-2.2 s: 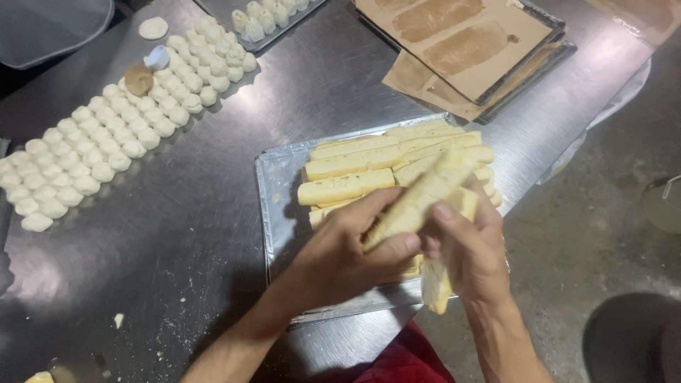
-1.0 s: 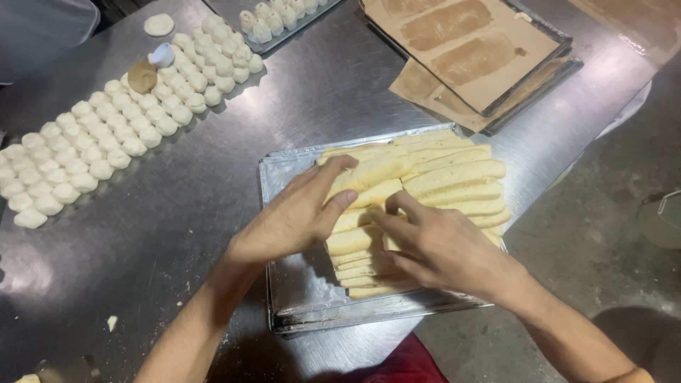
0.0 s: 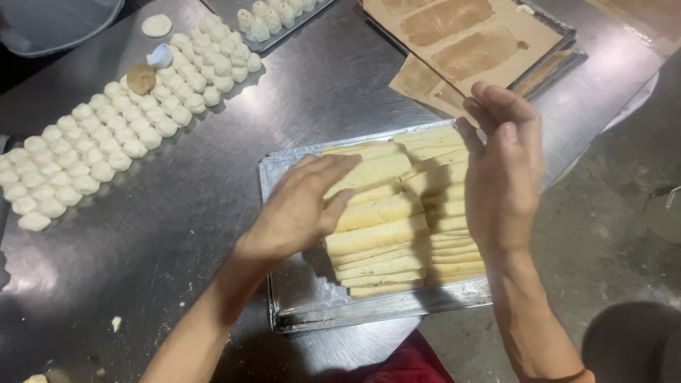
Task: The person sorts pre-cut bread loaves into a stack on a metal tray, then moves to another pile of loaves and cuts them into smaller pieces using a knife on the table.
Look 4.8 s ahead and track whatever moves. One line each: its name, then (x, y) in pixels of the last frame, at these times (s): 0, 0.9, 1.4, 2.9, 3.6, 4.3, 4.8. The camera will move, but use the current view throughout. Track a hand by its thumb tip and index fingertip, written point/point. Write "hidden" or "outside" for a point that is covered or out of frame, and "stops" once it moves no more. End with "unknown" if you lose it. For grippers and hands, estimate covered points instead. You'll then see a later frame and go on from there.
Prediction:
pale cut bread piece: (370, 171) (346, 184) (325, 197) hidden hidden hidden hidden
pale cut bread piece: (375, 216) (357, 209) (337, 222) hidden hidden hidden hidden
left hand: (353, 196)/(358, 162) (293, 176)/(292, 156) outside/(179, 368) outside outside outside outside
right hand: (495, 126)/(486, 96) (332, 202)/(338, 157) (360, 171)/(356, 144) outside outside outside outside

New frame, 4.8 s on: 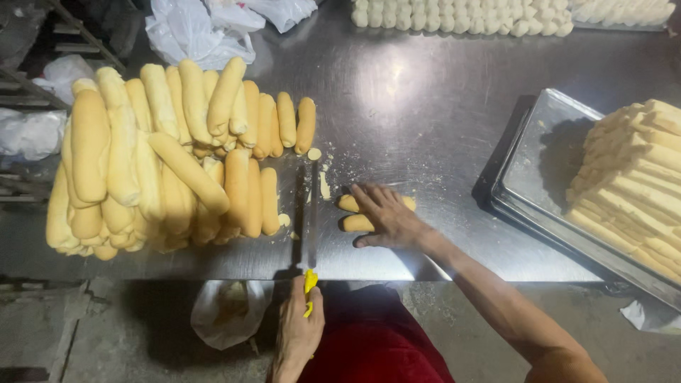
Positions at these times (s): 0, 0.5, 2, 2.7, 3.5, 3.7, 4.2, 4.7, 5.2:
yellow-handled knife: (312, 239) (327, 224) (281, 192) (313, 238) (338, 236) (341, 232) (343, 258) (343, 259) (332, 266)
golden bread roll: (375, 202) (372, 210) (394, 192) (383, 199) (372, 208) (371, 208) (374, 208) (375, 203) (382, 210)
left hand: (315, 290)/(310, 280) (343, 258)/(334, 247) (313, 223)/(309, 219) (325, 269)/(321, 265) (341, 271)/(331, 270) (346, 267)/(334, 263) (343, 299)/(340, 303) (347, 292)/(341, 294) (326, 309)/(313, 304)
right hand: (356, 250)/(355, 187) (356, 223)/(350, 193) (387, 201)/(381, 187) (365, 227)/(377, 180) (356, 235)/(368, 193) (356, 235)/(368, 195) (356, 234)/(367, 193) (357, 230)/(370, 194) (365, 239)/(369, 201)

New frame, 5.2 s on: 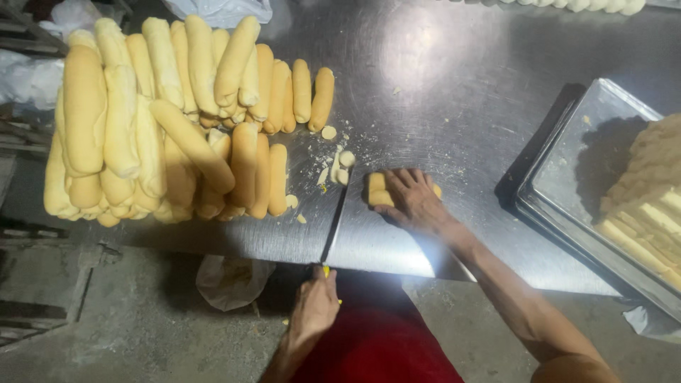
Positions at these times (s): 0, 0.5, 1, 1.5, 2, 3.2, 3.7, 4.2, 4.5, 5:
yellow-handled knife: (336, 234) (326, 241) (342, 223) (349, 224) (336, 219) (334, 224) (354, 201) (355, 204) (349, 213) (325, 222)
golden bread roll: (396, 183) (383, 197) (391, 207) (392, 206) (394, 209) (394, 204) (384, 203) (384, 200) (382, 198) (404, 185)
golden bread roll: (394, 199) (404, 194) (402, 192) (398, 188) (400, 191) (399, 189) (392, 190) (393, 189) (390, 188) (422, 174)
left hand: (326, 275)/(314, 268) (324, 281)/(321, 290) (339, 260)/(333, 262) (346, 264)/(338, 267) (339, 260)/(334, 264) (336, 261)/(327, 259) (349, 241)/(341, 243) (349, 247)/(345, 248) (341, 267)/(337, 268) (318, 264)/(317, 269)
right hand: (374, 211)/(383, 171) (385, 189)/(427, 155) (377, 229)/(386, 164) (442, 160)/(449, 136) (409, 190)/(411, 170) (383, 214)/(399, 160) (363, 210)/(379, 168) (361, 205)/(379, 164) (359, 204)/(377, 165) (382, 182)/(405, 149)

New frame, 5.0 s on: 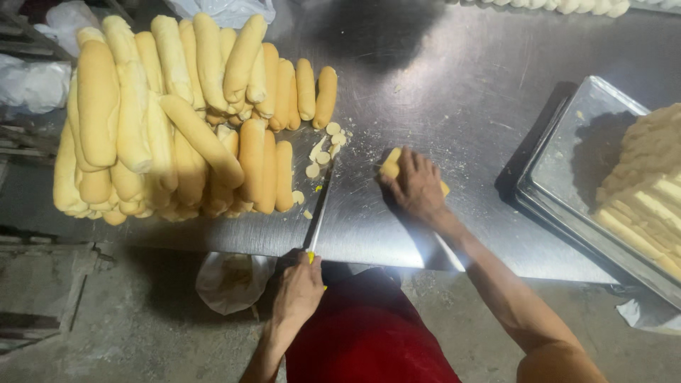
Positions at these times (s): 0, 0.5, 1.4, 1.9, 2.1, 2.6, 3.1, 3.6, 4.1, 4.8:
yellow-handled knife: (321, 218) (330, 235) (357, 220) (354, 221) (351, 233) (347, 236) (334, 236) (353, 202) (348, 236) (346, 244)
golden bread roll: (400, 183) (379, 205) (363, 198) (366, 198) (365, 201) (370, 200) (377, 200) (359, 204) stops
left hand: (316, 260)/(313, 266) (333, 281)/(322, 274) (351, 259)/(341, 256) (347, 258)/(335, 251) (346, 264)/(338, 264) (336, 276)/(333, 277) (333, 274)/(328, 268) (351, 245)/(343, 249) (342, 264)/(335, 264) (342, 276)/(333, 271)
right hand: (379, 180)/(402, 147) (376, 209)/(391, 178) (371, 185)/(375, 159) (373, 184)/(378, 160) (372, 185)/(378, 160) (374, 187)/(379, 162) (368, 218)/(380, 201) (362, 191)/(366, 165) (368, 185)/(376, 160) (368, 181)/(376, 158)

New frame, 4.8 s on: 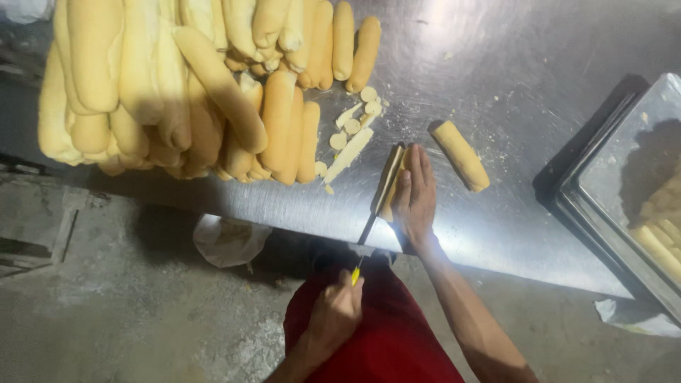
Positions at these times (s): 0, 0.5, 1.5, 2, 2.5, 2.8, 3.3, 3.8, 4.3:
yellow-handled knife: (372, 232) (353, 196) (383, 194) (376, 209) (374, 202) (366, 218) (368, 205) (337, 261) (302, 243)
golden bread roll: (395, 186) (398, 186) (403, 178) (402, 175) (404, 172) (405, 179) (404, 177) stops
left hand: (366, 264)/(356, 258) (346, 248)/(338, 250) (369, 241)/(358, 237) (364, 249)/(352, 245) (363, 243)/(353, 245) (354, 249)/(341, 245) (359, 242)/(347, 241) (320, 298)/(315, 293) (304, 300)/(291, 294)
right hand: (408, 169)/(417, 143) (413, 171)/(425, 143) (409, 159)/(413, 138) (408, 155)/(414, 136) (407, 155)/(415, 137) (407, 157)/(417, 139) (390, 165)/(405, 132) (387, 160)/(400, 127) (419, 165)/(440, 141)

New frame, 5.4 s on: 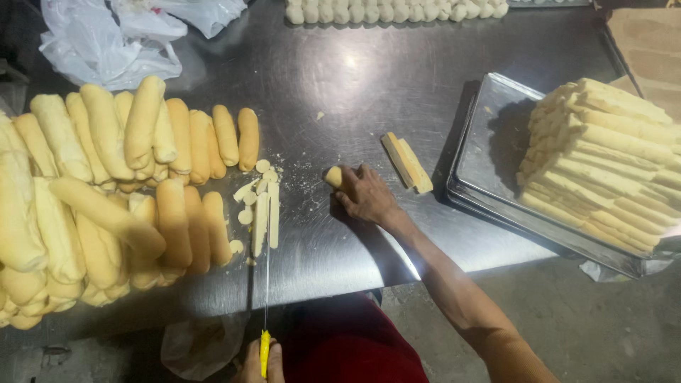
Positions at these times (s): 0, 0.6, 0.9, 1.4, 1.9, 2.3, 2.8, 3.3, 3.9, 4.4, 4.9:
yellow-handled knife: (267, 293) (289, 266) (308, 231) (319, 243) (320, 230) (323, 249) (315, 264) (313, 243) (328, 209) (328, 239) (330, 256)
golden bread roll: (349, 186) (300, 238) (307, 231) (306, 230) (304, 229) (308, 232) (308, 230) (336, 211) (325, 216) stops
left hand: (276, 348)/(269, 341) (297, 310)/(292, 314) (313, 274)/(308, 276) (320, 293)/(317, 292) (319, 300)/(309, 285) (324, 305)/(318, 304) (317, 312)/(299, 302) (316, 289)/(305, 277) (332, 249)/(328, 253) (325, 277)/(314, 275) (330, 298)/(317, 295)
right hand: (338, 202)/(343, 169) (311, 214)/(322, 183) (314, 214)/(314, 187) (318, 214)/(321, 186) (318, 215)/(325, 186) (321, 214)/(326, 186) (321, 217)/(324, 189) (342, 226)/(351, 214) (332, 201)/(331, 177) stops

